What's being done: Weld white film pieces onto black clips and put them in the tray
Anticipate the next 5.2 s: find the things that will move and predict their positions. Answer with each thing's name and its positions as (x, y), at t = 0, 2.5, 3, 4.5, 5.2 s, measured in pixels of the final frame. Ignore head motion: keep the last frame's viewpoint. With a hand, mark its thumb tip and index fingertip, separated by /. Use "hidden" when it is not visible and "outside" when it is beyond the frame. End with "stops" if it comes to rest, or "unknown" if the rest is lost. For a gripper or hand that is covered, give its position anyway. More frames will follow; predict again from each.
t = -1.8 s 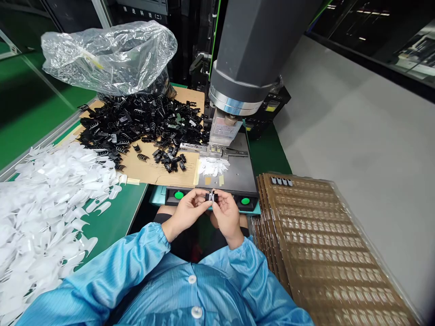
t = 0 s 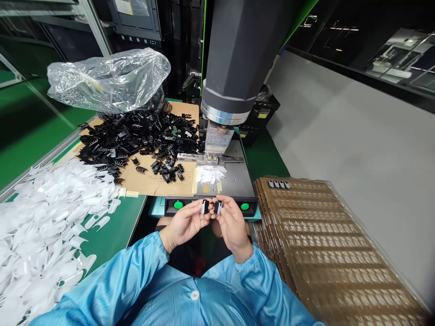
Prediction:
black clip with white film: (218, 207) hidden (239, 169) stops
white film piece: hidden hidden (203, 177) (210, 158) hidden
white film piece: hidden hidden (223, 176) (215, 158) hidden
left hand: (204, 205)/(210, 202) (111, 137)/(112, 129) (204, 184)/(204, 180) (208, 163)/(213, 163) (178, 172)/(178, 164)
right hand: (221, 207)/(218, 198) (232, 175)/(230, 171) (225, 178)/(222, 176) (222, 166)/(213, 156) (199, 168)/(191, 159)

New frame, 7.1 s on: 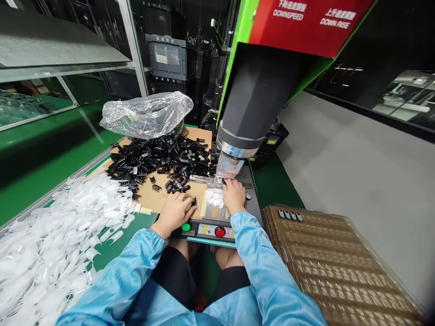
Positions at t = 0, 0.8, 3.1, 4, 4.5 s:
black clip: (194, 202) (206, 186) hidden (218, 181) (220, 179)
left hand: (195, 206)/(193, 203) (205, 190)/(206, 186) (189, 229)/(194, 210) (220, 186)/(221, 178) (223, 182)/(224, 179)
right hand: (225, 186)/(225, 182) (230, 191)/(225, 183) (251, 226)/(248, 209) (229, 189)/(232, 181) (227, 183)/(227, 181)

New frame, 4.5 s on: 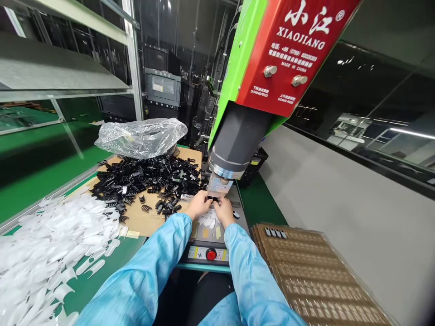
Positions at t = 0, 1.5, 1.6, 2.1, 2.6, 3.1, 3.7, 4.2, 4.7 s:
black clip: (209, 197) (206, 261) (205, 261) (204, 264) (205, 264) (206, 266) (212, 268) (282, 235) (286, 238)
black clip: (217, 199) (212, 263) (212, 263) (218, 266) (217, 266) (218, 267) (216, 271) (287, 238) (291, 239)
left hand: (212, 200)/(213, 197) (208, 270)/(205, 259) (207, 269)/(205, 260) (203, 260)/(207, 259) (202, 262)/(208, 253) (203, 264)/(209, 255) (205, 269)/(202, 264) (184, 234)/(180, 230) (186, 237)/(182, 233)
right hand: (215, 202)/(215, 199) (209, 268)/(213, 257) (209, 268)/(213, 257) (219, 267)/(219, 252) (218, 267)/(218, 254) (217, 270)/(218, 257) (205, 275)/(207, 264) (284, 239)/(285, 236) (286, 239)/(289, 238)

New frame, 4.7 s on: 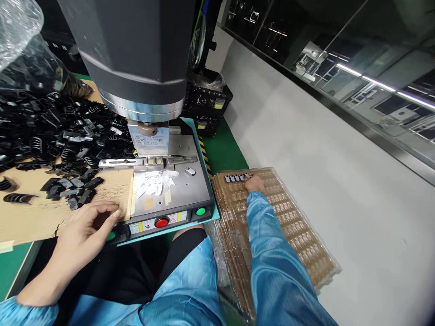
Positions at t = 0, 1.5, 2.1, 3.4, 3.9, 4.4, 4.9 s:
white film piece: hidden (158, 185) (164, 170) (165, 163) (143, 163) (151, 159) hidden
white film piece: hidden (171, 181) (177, 175) (183, 174) (164, 162) (159, 159) hidden
left hand: (118, 214)/(115, 209) (159, 192)/(160, 183) (161, 181)/(166, 180) (164, 175)/(165, 178) (139, 164)/(141, 164) (152, 165)/(155, 159) (108, 191)/(109, 179)
right hand: (246, 178)/(249, 177) (168, 187)/(170, 179) (181, 181)/(179, 179) (187, 176)/(185, 171) (169, 163)/(163, 160) (161, 169)/(153, 156) (150, 173)/(143, 162)

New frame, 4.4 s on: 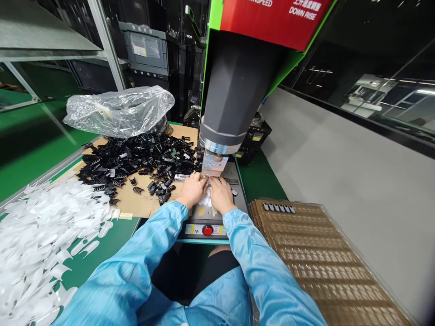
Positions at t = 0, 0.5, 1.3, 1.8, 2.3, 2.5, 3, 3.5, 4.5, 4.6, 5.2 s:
black clip: hidden hidden hidden (145, 199) (152, 197) (152, 194) (150, 198) (205, 179) (208, 182) (208, 182) hidden
black clip: hidden hidden (170, 189) (207, 181) (209, 179) (209, 179) (211, 179) (213, 179) (213, 182) (213, 182) hidden
left hand: (206, 184)/(207, 180) (180, 197)/(181, 189) (152, 203)/(160, 196) (144, 202)/(150, 201) (156, 199)/(157, 193) (154, 201)/(157, 200) (149, 200)/(151, 196) (202, 181)/(203, 177) (171, 228)/(181, 213) (171, 227)/(180, 212) (174, 230)/(183, 211)
right hand: (211, 188)/(207, 178) (204, 190)/(200, 181) (177, 191)/(174, 188) (209, 184)/(207, 180) (211, 183)/(210, 176) (213, 185)/(210, 176) (215, 187)/(210, 176) (216, 188)/(211, 177) (240, 233)/(237, 213) stops

